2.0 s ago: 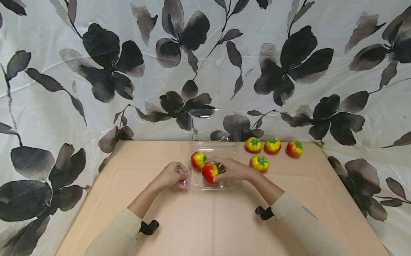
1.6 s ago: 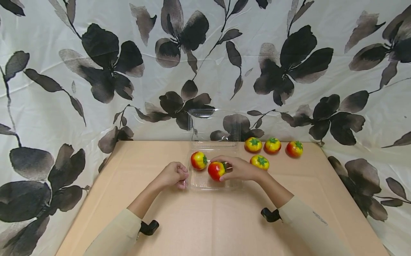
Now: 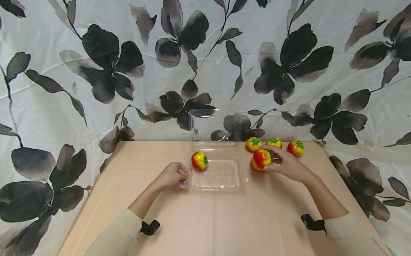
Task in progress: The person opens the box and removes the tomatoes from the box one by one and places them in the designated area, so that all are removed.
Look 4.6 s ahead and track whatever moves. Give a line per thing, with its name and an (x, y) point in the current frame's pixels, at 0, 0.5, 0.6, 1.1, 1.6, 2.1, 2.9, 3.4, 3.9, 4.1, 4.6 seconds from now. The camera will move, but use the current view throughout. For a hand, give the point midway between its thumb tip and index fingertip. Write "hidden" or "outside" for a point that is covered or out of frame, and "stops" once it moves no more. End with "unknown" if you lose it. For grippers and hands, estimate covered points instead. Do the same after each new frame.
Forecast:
red and yellow tomato: (263, 159) (279, 157) (281, 157) (283, 158) (283, 161) (282, 162) stops
right hand: (261, 158) (278, 156) (279, 156) (281, 158) (280, 161) (279, 162) (278, 163) (279, 162) (279, 162) (280, 160) (277, 151)

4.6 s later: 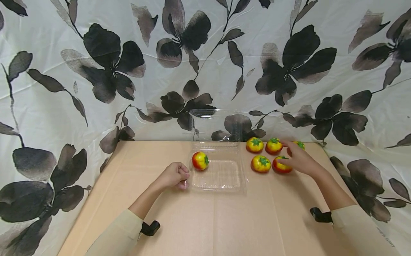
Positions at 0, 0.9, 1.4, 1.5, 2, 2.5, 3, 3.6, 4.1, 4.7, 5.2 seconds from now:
right hand: (278, 151) (243, 150) (226, 154) (223, 156) (211, 159) (204, 160) (200, 161) (196, 164) (194, 165) (195, 165) (201, 159)

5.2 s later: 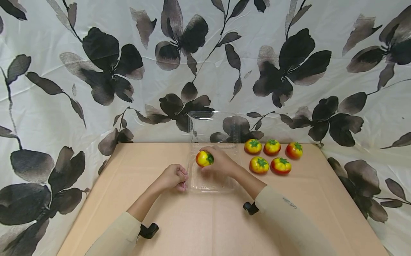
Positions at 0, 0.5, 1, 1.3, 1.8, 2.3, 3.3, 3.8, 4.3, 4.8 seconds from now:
red and yellow tomato: (204, 159) (217, 154) (235, 151) (245, 150) (263, 149) (284, 146) (301, 158) (302, 162) (301, 165) (301, 166)
right hand: (199, 161) (213, 154) (231, 151) (243, 150) (260, 148) (282, 145) (299, 158) (301, 163) stops

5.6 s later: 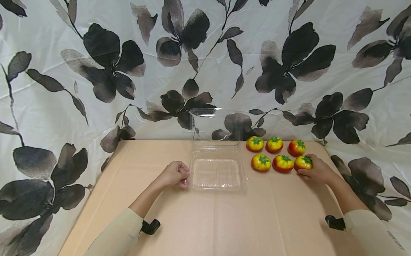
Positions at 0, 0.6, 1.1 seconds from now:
left hand: (187, 175) (187, 174) (180, 163)
right hand: (304, 165) (305, 161) (304, 146)

